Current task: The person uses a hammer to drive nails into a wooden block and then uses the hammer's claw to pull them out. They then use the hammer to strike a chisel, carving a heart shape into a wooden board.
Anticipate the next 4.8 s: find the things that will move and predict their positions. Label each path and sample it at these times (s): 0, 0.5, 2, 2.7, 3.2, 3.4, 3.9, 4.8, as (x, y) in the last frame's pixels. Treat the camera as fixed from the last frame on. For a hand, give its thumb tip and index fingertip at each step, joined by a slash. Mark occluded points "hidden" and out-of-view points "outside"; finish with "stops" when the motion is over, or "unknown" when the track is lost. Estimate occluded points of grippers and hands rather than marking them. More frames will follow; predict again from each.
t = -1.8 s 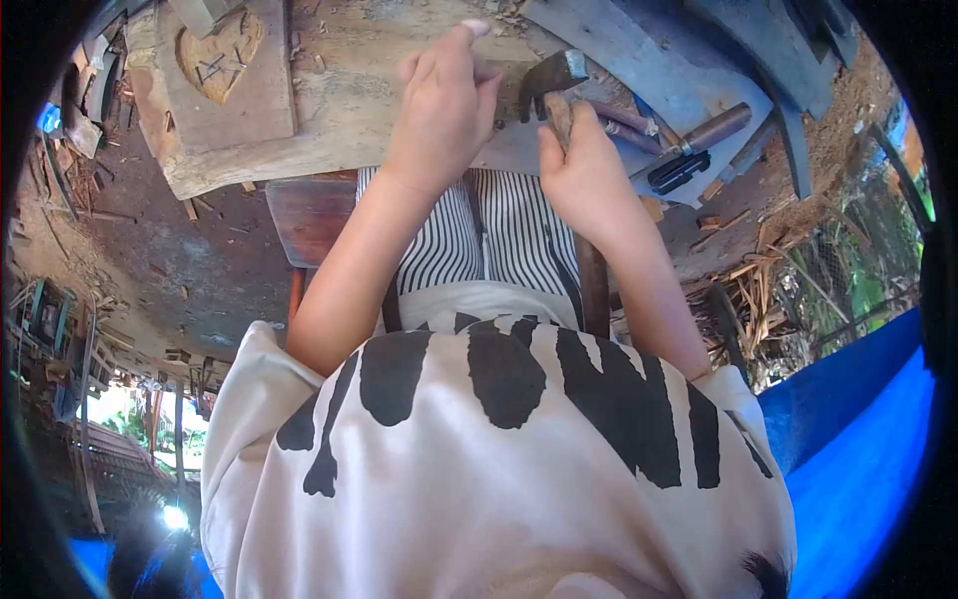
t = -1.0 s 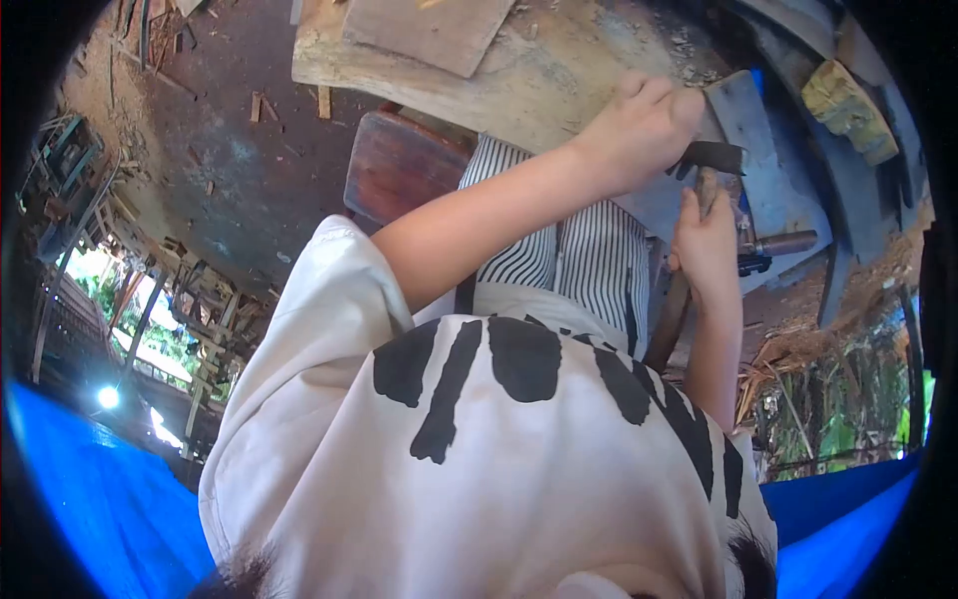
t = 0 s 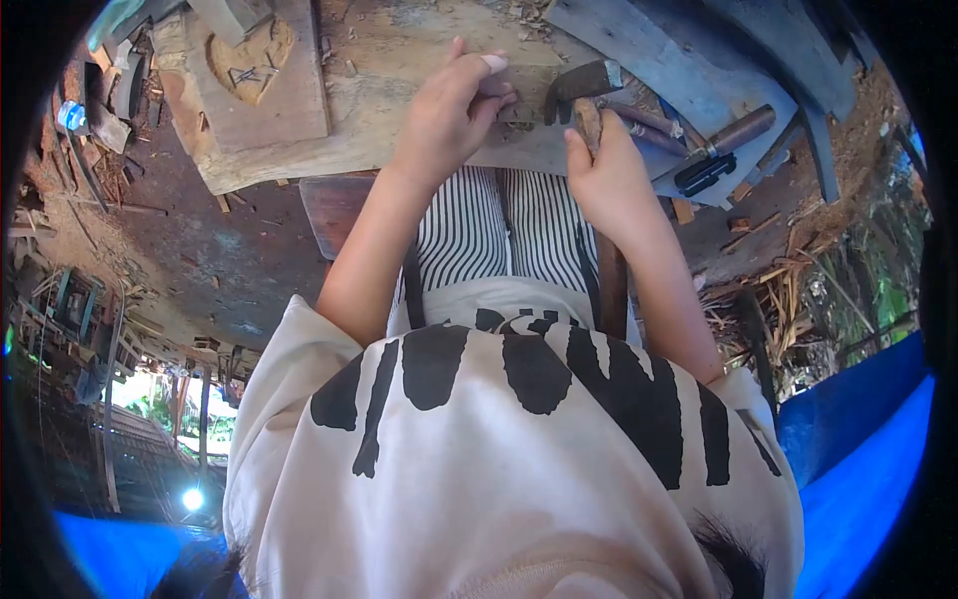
claw hammer with wooden handle: (587, 111) (580, 111) (554, 76) (548, 89) stops
left hand: (497, 97)/(496, 70) (489, 95)/(501, 81) (488, 91)/(509, 57) (258, 78)/(232, 70) (446, 111)/(430, 70) (510, 102)/(510, 54) (513, 104)/(507, 83) (507, 94)/(502, 79)
right hand: (569, 132)/(591, 123) (571, 133)/(591, 126) (530, 156)/(530, 140) (536, 135)/(549, 104) (550, 152)/(566, 109) (537, 144)/(550, 158) (550, 153)/(559, 105) (551, 148)/(557, 131)

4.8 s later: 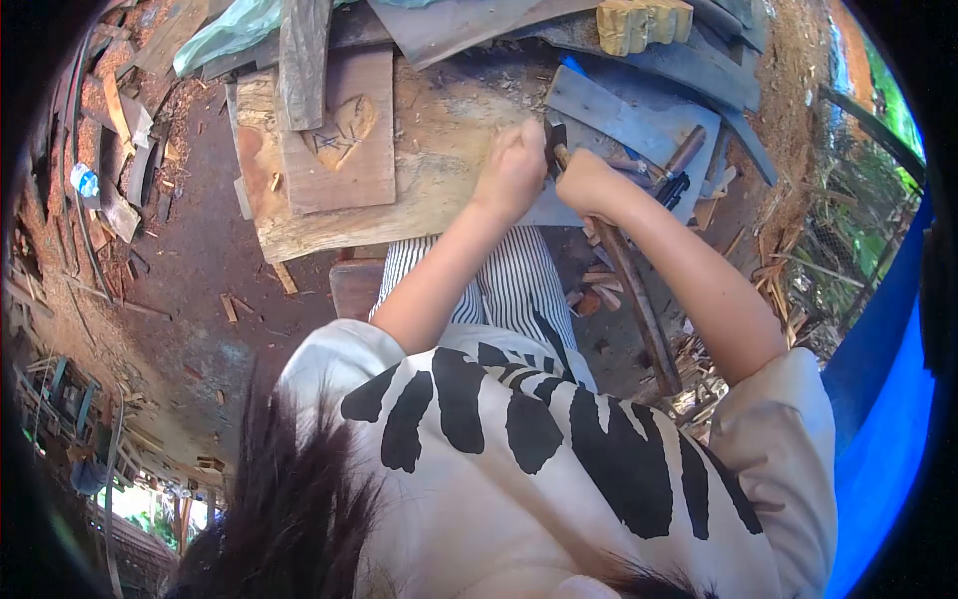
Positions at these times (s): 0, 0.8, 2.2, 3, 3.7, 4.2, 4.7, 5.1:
left hand: (541, 153)/(538, 143) (516, 179)/(515, 151) (516, 172)/(517, 160) (518, 173)/(529, 154) (516, 183)/(522, 172) (508, 178)/(522, 172) (514, 179)/(525, 170) (510, 178)/(517, 169)
right hand: (573, 186)/(569, 179) (578, 196)/(583, 198) (574, 196)/(576, 201) (571, 194)/(580, 199) (558, 188)/(572, 190) (557, 182)/(569, 184) (564, 185)/(577, 200) (566, 185)/(580, 198)

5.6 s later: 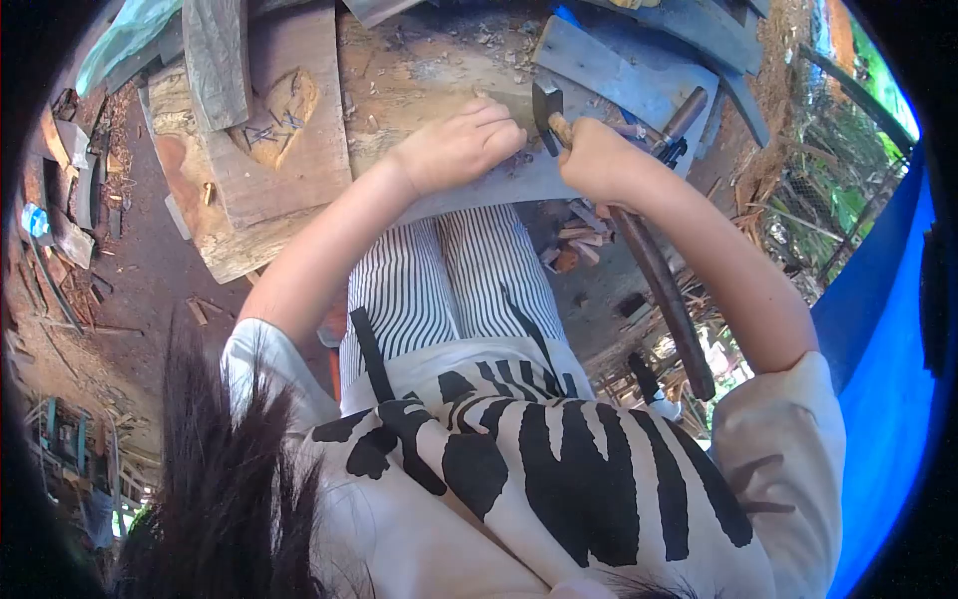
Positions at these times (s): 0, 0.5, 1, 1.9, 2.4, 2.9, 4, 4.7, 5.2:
claw hammer with wooden handle: (558, 124) (564, 126) (564, 125) (565, 126) (515, 130) (532, 140) (541, 229) (532, 143) (566, 116)
small wooden block: (509, 111) (509, 111) (509, 111) (507, 120) (473, 122) (488, 128) (504, 185) (484, 102) (499, 101)
thin metal nail: hidden hidden hidden hidden hidden hidden (503, 210) (488, 120) hidden
left hand: (496, 152)/(505, 141) (502, 146)/(501, 135) (505, 144)/(507, 137) (500, 145)/(503, 80) (486, 141)/(477, 76) (482, 142)/(477, 98) (502, 169)/(504, 149) (499, 133)/(451, 99) (506, 148)/(518, 120)
right hand: (566, 163)/(582, 176) (572, 161)/(585, 163) (571, 161)/(584, 165) (561, 155)/(572, 159) (509, 143)/(513, 142) (534, 139)/(532, 168) (548, 220)/(553, 244) (548, 139)/(546, 156) (585, 102)/(563, 126)

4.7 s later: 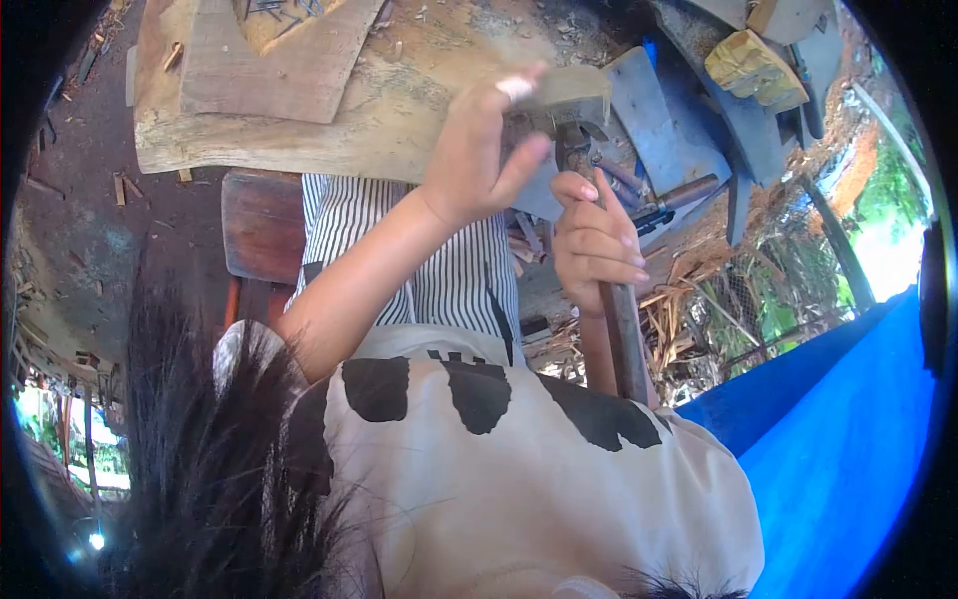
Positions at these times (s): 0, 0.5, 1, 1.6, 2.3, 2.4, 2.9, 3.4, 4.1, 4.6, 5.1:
claw hammer with wooden handle: (582, 168) (632, 160) (627, 107) (605, 119) (625, 122) (607, 115) (632, 160) (639, 146) (607, 129) (606, 129) (611, 98)
small wooden block: (560, 99) (567, 105) (523, 111) (548, 124) (554, 133) (546, 135) (571, 120) (571, 120) (546, 122) (547, 123) (555, 122)
thin metal nail: (552, 120) hidden hidden hidden hidden hidden (590, 142) hidden hidden hidden hidden
left hand: (554, 138)/(527, 75) (540, 154)/(582, 137) (514, 140)/(555, 85) (558, 146)/(559, 85) (545, 158)/(563, 104) (545, 158)/(561, 102) (584, 163)/(564, 94) (324, 23)/(240, 28) (568, 145)/(553, 67) (561, 146)/(559, 75) (558, 147)/(568, 91)
right hand: (597, 170)/(597, 191) (654, 157)/(627, 170) (614, 117)/(611, 132) (593, 130)/(590, 155) (628, 142)/(635, 145) (623, 148)/(626, 142) (641, 211)/(644, 194) (651, 152)/(631, 170) (598, 144)/(589, 160) (601, 140)/(605, 165) (617, 106)/(638, 128)

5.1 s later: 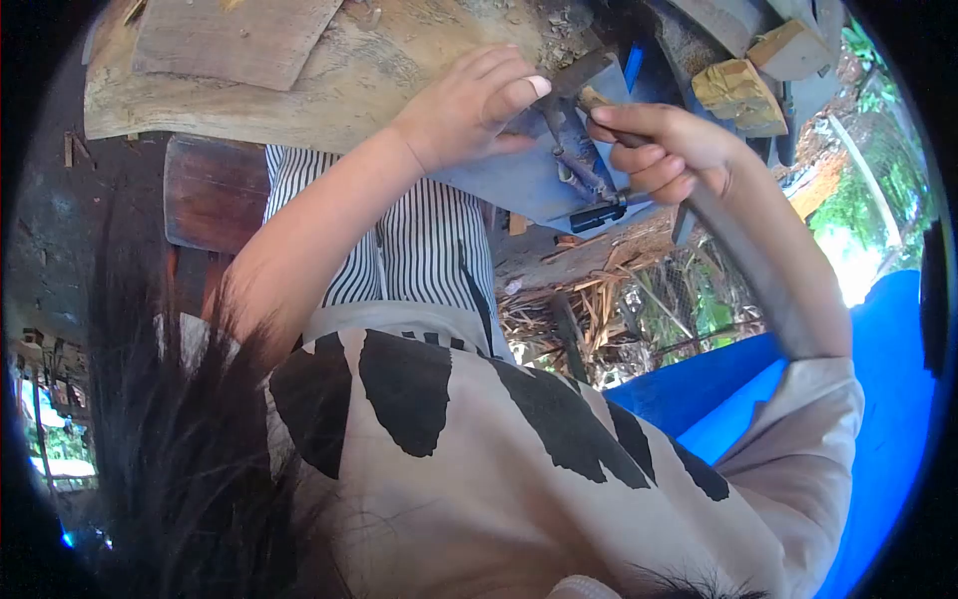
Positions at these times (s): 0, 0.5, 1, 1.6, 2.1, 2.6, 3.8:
claw hammer with wooden handle: (594, 102) (608, 126) (667, 210) (603, 226) (579, 121) (572, 129) (593, 105)
small wooden block: (527, 114) (534, 116) (499, 108) (499, 108) (499, 108) (512, 122) (515, 107)
left hand: (525, 140)/(551, 87) (536, 142)/(552, 71) (626, 81)/(675, 116) (326, 6)/outside (504, 155)/(505, 58) (509, 147)/(531, 83) (513, 147)/(522, 67)
right hand: (599, 111)/(616, 137) (622, 128)/(624, 161) (630, 217)/(629, 187) (578, 235)/(580, 218) (568, 141)/(560, 148) (585, 135)/(575, 166) (601, 97)/(607, 130)

